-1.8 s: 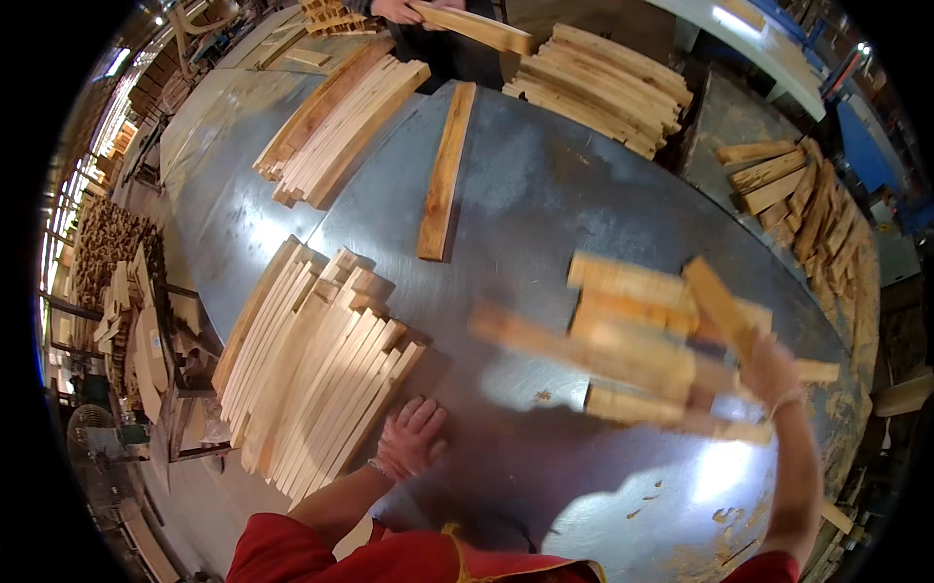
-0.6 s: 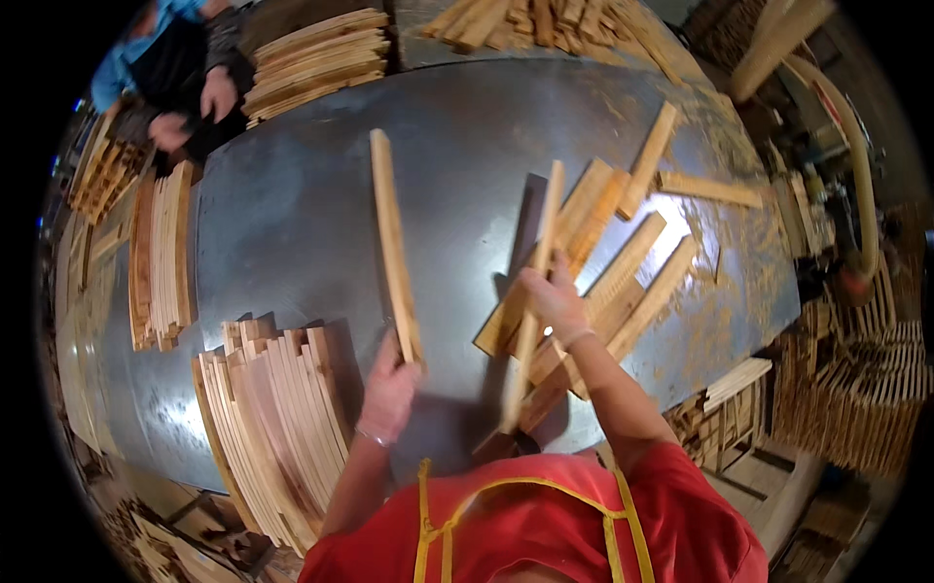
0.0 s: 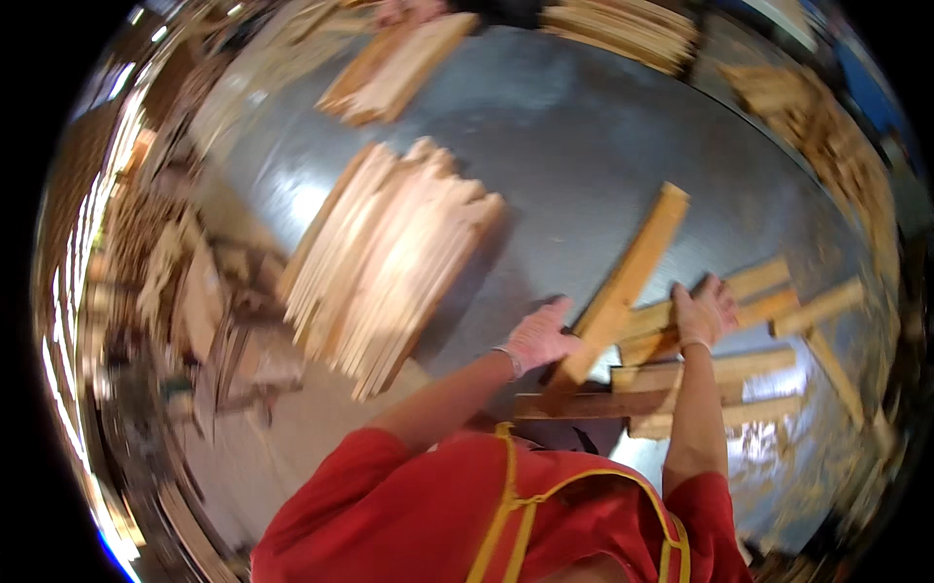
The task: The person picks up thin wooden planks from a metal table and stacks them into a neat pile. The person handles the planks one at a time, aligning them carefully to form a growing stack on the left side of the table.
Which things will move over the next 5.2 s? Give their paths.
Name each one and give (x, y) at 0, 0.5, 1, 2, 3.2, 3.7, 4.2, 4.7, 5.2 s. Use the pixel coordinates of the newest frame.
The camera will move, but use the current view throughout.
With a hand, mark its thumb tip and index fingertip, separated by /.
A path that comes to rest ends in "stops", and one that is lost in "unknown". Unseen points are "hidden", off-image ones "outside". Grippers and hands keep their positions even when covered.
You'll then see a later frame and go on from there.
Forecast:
wooden plank with knot: (625, 284) (587, 294) (460, 298) hidden hidden hidden hidden hidden hidden
long wooden plank: (613, 303) (586, 306) (470, 299) hidden hidden hidden hidden hidden hidden
tan wooden plank: (708, 294) (646, 309) (482, 295) (477, 306) hidden hidden hidden hidden hidden
orange wooden plank: (715, 324) (715, 324) (715, 324) (501, 298) (467, 309) (467, 309) hidden hidden hidden
yellow-brown wooden plank: hidden hidden hidden hidden (431, 307) (525, 322) (508, 333) (549, 329) (348, 328)
knotty golden wooden plank: hidden hidden hidden hidden hidden (437, 321) (423, 297) (537, 326) (350, 315)
left hand: (581, 348)/(566, 305) (525, 378)/(536, 337) (372, 300)/(363, 281) (359, 340)/(351, 316) (368, 404)/(383, 381) (395, 395)/(406, 397) (384, 377)/(408, 381) (458, 417)/(461, 369) (353, 327)/(356, 310)
right hand: (682, 291)/(716, 278) (634, 320)/(664, 296) (465, 318)/(486, 291) (449, 363)/(479, 335) (416, 285)/(447, 270) (491, 350)/(522, 318) (484, 363)/(501, 331) (513, 367)/(538, 336) (464, 339)/(456, 291)

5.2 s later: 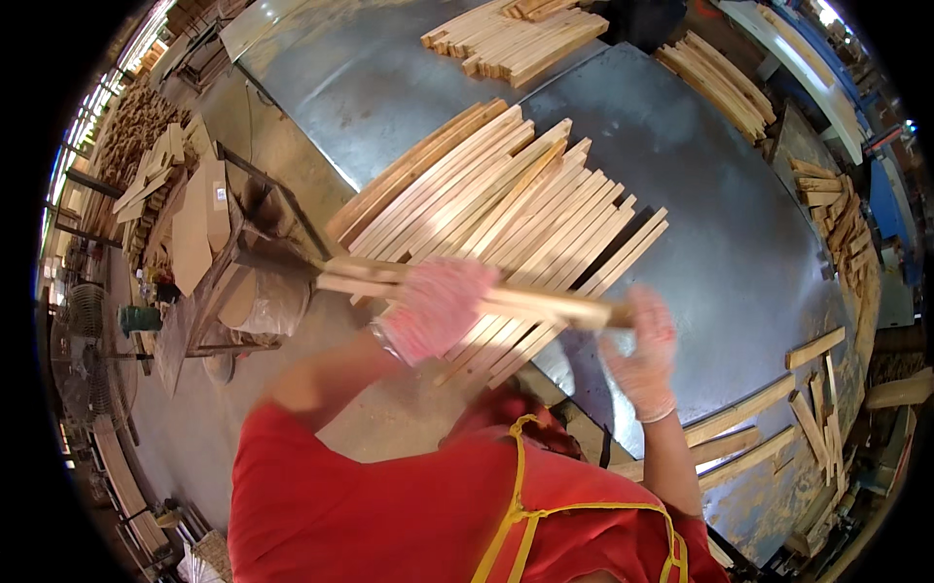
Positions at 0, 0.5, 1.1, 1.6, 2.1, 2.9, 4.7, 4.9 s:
pale wooden plank: (737, 412) (737, 412) (737, 412) (731, 348) (689, 316) (597, 286) (553, 294) (553, 294)
pale wooden plank: (744, 458) (744, 458) (744, 458) (725, 384) (691, 319) (607, 297) (564, 298) (564, 298)
dark brown wooden plank: (700, 453) (700, 453) (675, 455) (659, 393) (659, 393) (645, 363) (573, 307) (573, 307)
yellow-brown wooden plank: (467, 302) (440, 173) hidden hidden hidden hidden hidden hidden
knotty golden wooden plank: (474, 286) (428, 167) hidden hidden hidden hidden hidden hidden
left hand: (473, 301)/(480, 282) (408, 242)/(381, 210) (569, 371)/(597, 329) (672, 400)/(670, 368) (644, 393)/(641, 358) (531, 373)/(551, 346) (394, 264)/(386, 235) (394, 264)/(390, 237)
right hand: (609, 340)/(631, 292) (540, 318)/(575, 302) (728, 448)/(739, 466) (708, 396)/(710, 388) (660, 373)/(663, 353) (648, 352)/(680, 327) (635, 412)/(641, 387) (631, 413)/(638, 388)

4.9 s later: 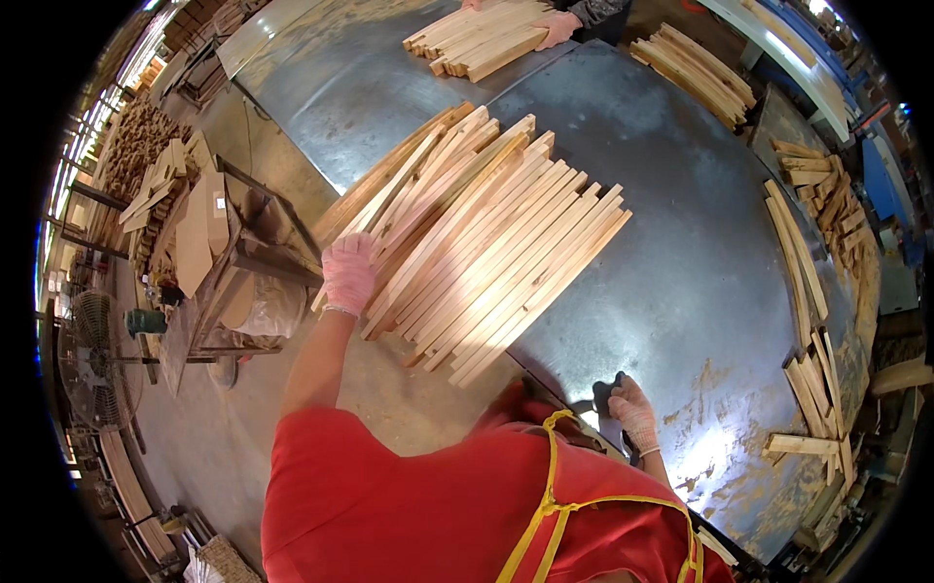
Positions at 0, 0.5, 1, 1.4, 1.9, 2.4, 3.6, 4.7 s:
long golden wooden plank: (401, 207) (506, 209) (624, 309) (719, 400) outside (681, 564) hidden hidden
left hand: (372, 260)/(368, 235) (455, 286)/(461, 259) (356, 263)/(348, 235) (487, 257)/(489, 215) (784, 502)/(809, 486) (782, 490)/(808, 481) (466, 342)/(454, 308) (590, 334)/(593, 290)
right hand: (611, 401)/(619, 377) (566, 314)/(564, 286) (617, 320)/(618, 298) (694, 427)/(702, 411) outside (679, 560)/(669, 566) unknown

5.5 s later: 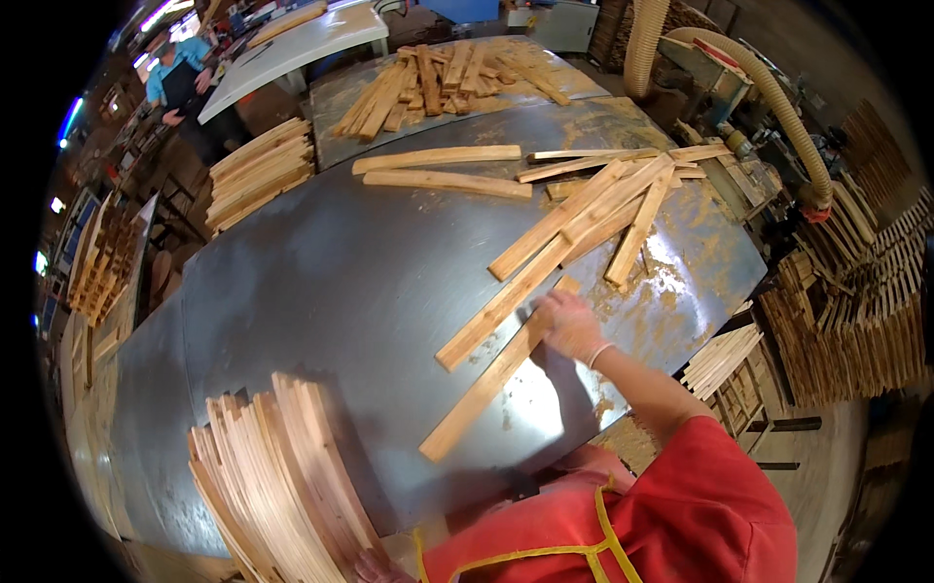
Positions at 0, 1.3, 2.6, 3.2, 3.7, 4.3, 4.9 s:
light wooden plank: (496, 373) (390, 419) hidden hidden hidden hidden hidden
long light wooden plank: (514, 294) (402, 407) hidden hidden hidden hidden hidden
wide tan wooden plank: hidden hidden (540, 305) (487, 394) (366, 449) hidden hidden
narrow pale wooden plank: hidden hidden (598, 252) (555, 320) (380, 440) hidden hidden
brownish wooden plank: hidden hidden hidden hidden (563, 275) (562, 317) (478, 374)
yellowish wooden plank: hidden hidden (643, 231) (643, 231) (643, 231) (643, 231) (585, 298)
left hand: (385, 542)/(368, 537) (423, 480)/(400, 466) (515, 402)/(478, 356) (495, 484)/(474, 478) (426, 522)/(383, 517) (474, 482)/(430, 456) (487, 455)/(475, 443)
right hand: (548, 329)/(540, 300) (387, 399)/(395, 387) (521, 306)/(510, 282) (549, 304)/(558, 277) (405, 477)/(392, 452) (522, 358)/(515, 343) (578, 311)/(574, 305)

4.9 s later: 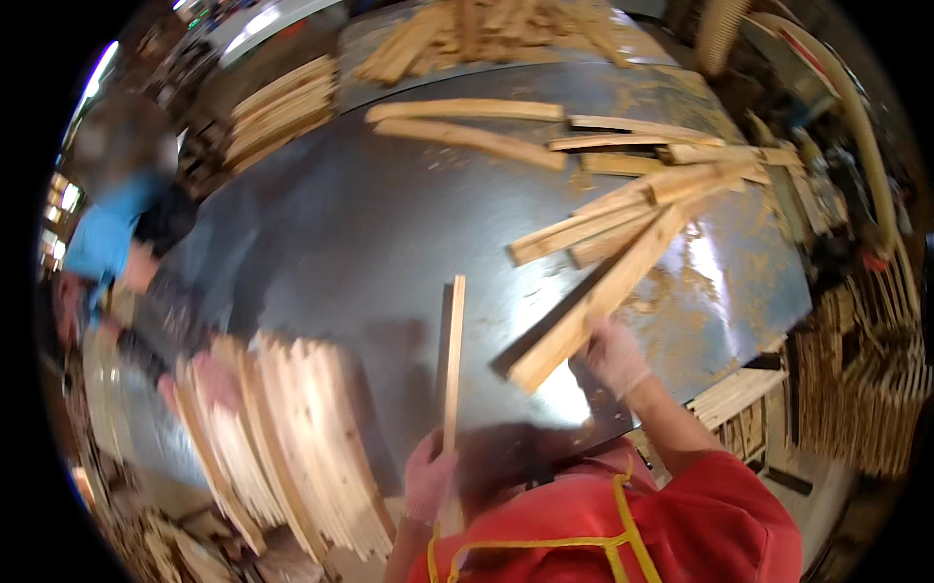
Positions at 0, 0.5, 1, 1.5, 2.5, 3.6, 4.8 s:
brownish wooden plank: (454, 372) (343, 433) hidden hidden hidden hidden hidden
yellowish wooden plank: (598, 302) (371, 405) hidden hidden hidden hidden hidden
slim wooden plank: hidden (598, 230) (598, 214) (521, 325) (377, 405) hidden hidden
reddish wooden plank: hidden (661, 226) (661, 226) (635, 272) (397, 381) hidden hidden
tan wooden plank: hidden hidden hidden (645, 174) (645, 174) (423, 218) (394, 357)
golden wooden plank: hidden hidden hidden hidden hidden (459, 228) (486, 326)
left hand: (454, 449)/(448, 431) (389, 473)/(369, 462) (449, 463)/(422, 433) (495, 392)/(472, 365) (309, 501)/(298, 500) (414, 470)/(389, 449) (449, 425)/(438, 418)
right hand: (587, 316)/(585, 306) (400, 477)/(394, 462) (545, 239)/(532, 227) (669, 238)/(662, 219) (380, 409)/(387, 389) (504, 230)/(489, 206) (492, 329)/(509, 296)

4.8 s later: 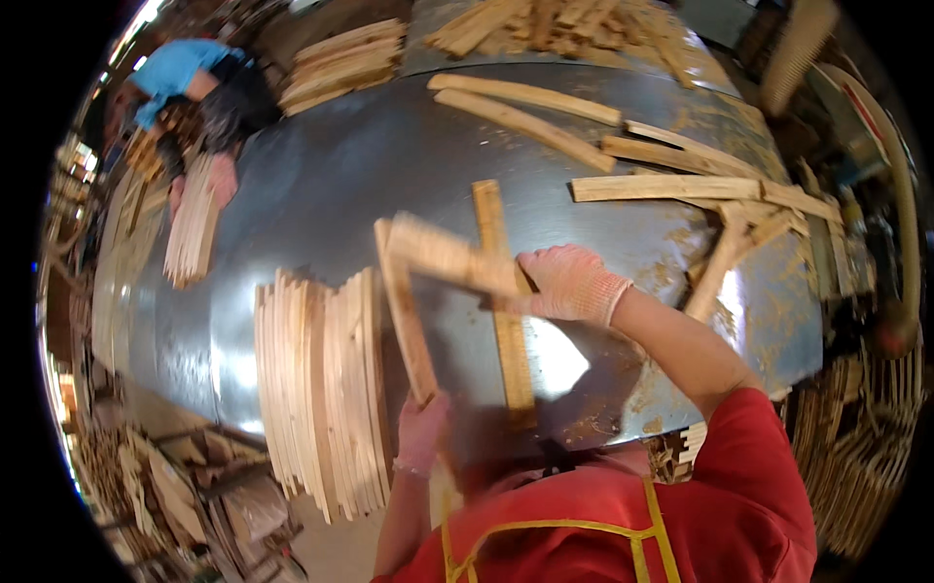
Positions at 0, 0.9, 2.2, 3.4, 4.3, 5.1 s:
tan wooden plank: (407, 321) (377, 391) hidden hidden hidden hidden
golden wooden plank: (505, 306) (452, 353) hidden hidden hidden hidden
light wooden plank: (460, 262) (389, 384) hidden hidden hidden hidden
honey-colored wooden plank: hidden (589, 215) (607, 282) (399, 356) hidden hidden
pinkish brown wooden plank: hidden hidden hidden (766, 239) (655, 304) (435, 385)
left hand: (447, 398)/(438, 389) (351, 459)/(312, 435) (529, 384)/(517, 334) (450, 441)/(423, 411) (560, 397)/(537, 343) (438, 496)/(419, 470)
right hand: (510, 310)/(533, 281) (445, 367)/(457, 330) (703, 273)/(732, 251) (676, 257)/(693, 250) (582, 362)/(574, 351) (620, 238)/(644, 226)

